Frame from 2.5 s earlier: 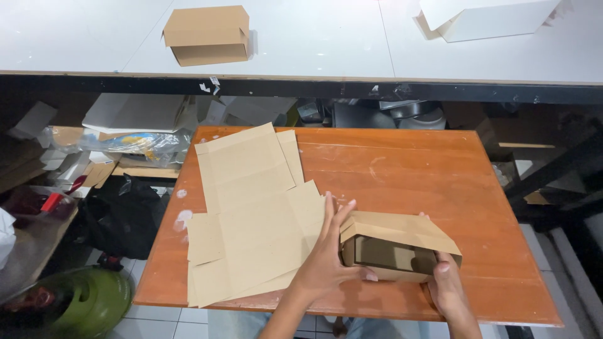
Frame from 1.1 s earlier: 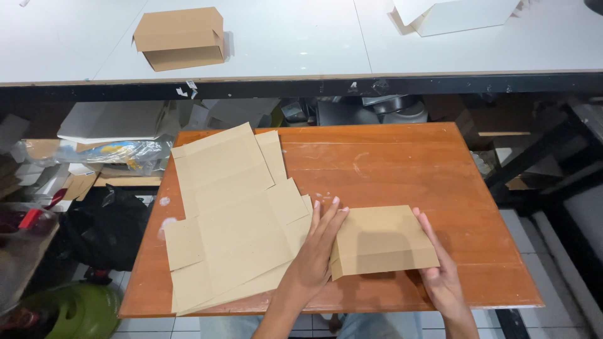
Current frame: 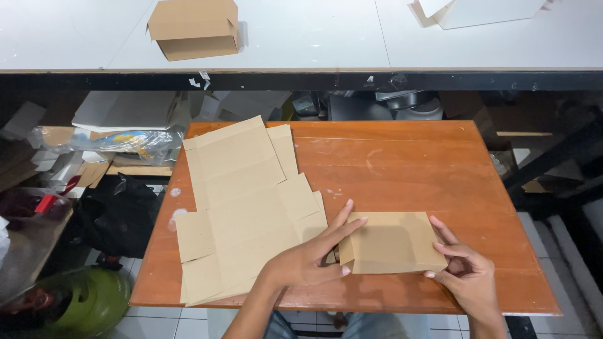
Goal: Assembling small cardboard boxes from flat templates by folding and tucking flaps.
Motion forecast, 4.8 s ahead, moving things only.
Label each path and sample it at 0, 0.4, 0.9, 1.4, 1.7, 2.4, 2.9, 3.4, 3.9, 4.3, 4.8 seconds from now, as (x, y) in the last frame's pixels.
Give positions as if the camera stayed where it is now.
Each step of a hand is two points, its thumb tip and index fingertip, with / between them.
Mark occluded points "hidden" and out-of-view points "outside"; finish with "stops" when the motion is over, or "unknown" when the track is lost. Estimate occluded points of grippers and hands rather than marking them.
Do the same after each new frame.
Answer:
left hand: (351, 267)/(365, 220) (363, 274)/(367, 223) (359, 265)/(349, 207) (346, 249)/(350, 208) (359, 279)/(353, 209) (354, 264)/(361, 221) (356, 261)/(355, 211) (361, 261)/(356, 222) (368, 270)/(359, 199) (370, 268)/(368, 198) (367, 272)/(370, 204)
right hand: (427, 274)/(433, 249) (425, 272)/(430, 248) (430, 276)/(431, 241) (424, 269)/(433, 241) (423, 270)/(432, 242) (422, 270)/(430, 243) (420, 270)/(426, 243) (419, 278)/(425, 246) (420, 264)/(433, 229) (436, 257)/(424, 235) (428, 244)/(426, 223)

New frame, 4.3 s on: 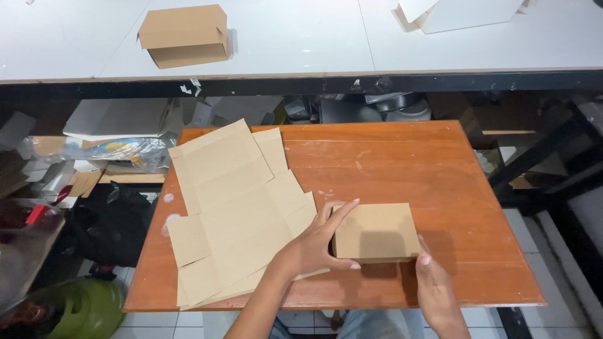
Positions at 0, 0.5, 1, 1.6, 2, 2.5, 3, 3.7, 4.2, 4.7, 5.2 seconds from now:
brown cardboard box: (375, 233) (377, 233) (336, 196) (270, 71) (267, 34) (265, 19) (251, 27) (229, 20) (224, 19) (211, 25) (220, 33)
brown cardboard box: (185, 36) (185, 36) (185, 36) (185, 36) (185, 36) (185, 36) (178, 32) (163, 26) (157, 24) (138, 24) (141, 34)
left hand: (359, 267)/(357, 199) (357, 271)/(358, 205) (307, 238)/(295, 153) (235, 90)/(219, 77) (238, 39)/(224, 30) (184, 24)/outside (169, 39)/(134, 1) (178, 37)/(139, 23) (148, 38)/(134, 22) (112, 34)/(102, 9) (203, 261)/(184, 237)
right hand: (424, 255)/(413, 235) (416, 243)/(415, 222) (382, 199)/(382, 159) (310, 66)/(306, 35) (298, 21)/outside (293, 5)/outside (273, 11)/outside (239, 19)/outside (235, 21)/outside (220, 33)/outside (293, 225)/(290, 195)

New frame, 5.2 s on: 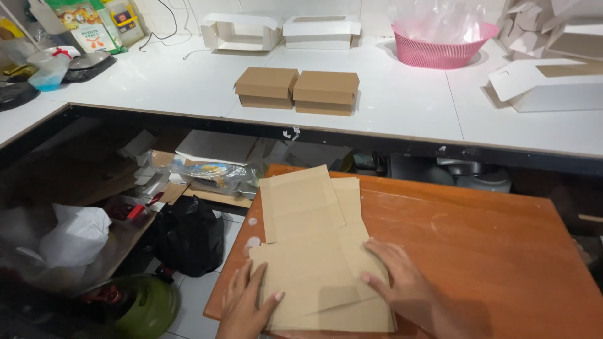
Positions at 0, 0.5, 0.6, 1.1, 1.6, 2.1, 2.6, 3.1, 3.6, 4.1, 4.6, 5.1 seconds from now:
foldable cardboard box template: (309, 243) (309, 257) (312, 259) (343, 285) (355, 276) (380, 279) (427, 297) (428, 288) (438, 289) (433, 286) (446, 291) (447, 292)
stack of flat cardboard templates: (351, 217) (359, 256) (295, 253) (295, 253) (295, 253) (305, 260) (329, 268) (324, 259) stops
left hand: (277, 288)/(262, 261) (257, 290)/(255, 267) (262, 292)/(258, 267) (281, 315)/(274, 278) (266, 299)/(261, 281) (249, 307)/(250, 283) outside/(347, 314) outside/(336, 313) (387, 324)/(384, 294) outside/(400, 307) outside/(410, 318) outside/(405, 319)
right hand: (366, 274)/(366, 243) (359, 326)/(361, 309) outside/(360, 314) outside outside outside outside outside outside outside outside outside

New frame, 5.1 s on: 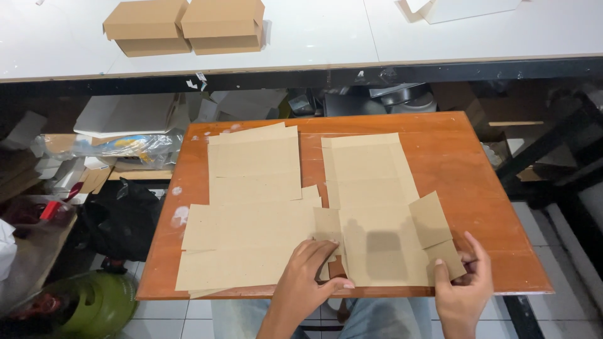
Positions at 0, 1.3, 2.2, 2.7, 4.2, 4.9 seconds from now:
foldable cardboard box template: (377, 213) (370, 212) (370, 212) (366, 213) (375, 197) (372, 195)
left hand: (356, 283)/(337, 247) (354, 277)/(337, 251) (351, 273)/(341, 248) (346, 274)/(336, 242) (339, 221)/(343, 199) (347, 222)/(342, 203)
right hand: (441, 260)/(465, 235) (429, 255)/(432, 238) (433, 238)/(421, 230) (429, 297)/(421, 234) (422, 215)/(430, 203) (421, 208)/(442, 209)

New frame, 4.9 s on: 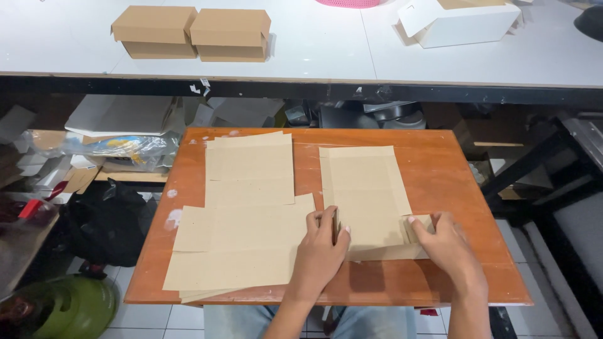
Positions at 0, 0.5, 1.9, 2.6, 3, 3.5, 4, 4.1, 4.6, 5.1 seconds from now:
foldable cardboard box template: (367, 205) (363, 207) (357, 207) (358, 207) (356, 209) (355, 208) (365, 207) (369, 209) (376, 234) (385, 241)
left hand: (344, 230)/(338, 212) (337, 236)/(338, 217) (327, 228)/(320, 206) (333, 224)/(321, 202) (336, 222)/(322, 205) (333, 223)/(324, 206) (336, 226)/(332, 215) (339, 226)/(332, 215) (345, 227)/(326, 204) (317, 230)/(322, 205)
right hand: (414, 219)/(432, 221) (409, 213)/(419, 229) (407, 230)/(400, 209) (408, 227)/(389, 210) (413, 226)/(393, 205) (411, 227)/(391, 207) (417, 234)/(396, 212) (419, 233)/(398, 214) (416, 229)/(397, 210) (416, 218)/(395, 206)

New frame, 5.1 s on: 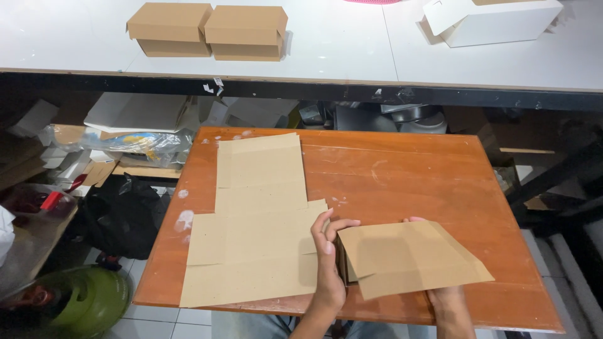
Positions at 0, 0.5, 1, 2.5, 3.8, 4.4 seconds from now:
foldable cardboard box template: (400, 256) (392, 253) (399, 257) (389, 261) (389, 248) (387, 243)
left hand: (328, 243)/(334, 214) (312, 225)/(328, 204) (311, 233)/(336, 217) (354, 274)/(361, 224) (348, 269)/(351, 216) (344, 257)/(348, 213)
right hand: (435, 232)/(412, 216) (437, 237)/(413, 216) (438, 232)/(417, 212) (463, 249)/(438, 226) (440, 280)/(441, 225) (448, 280)/(427, 226)

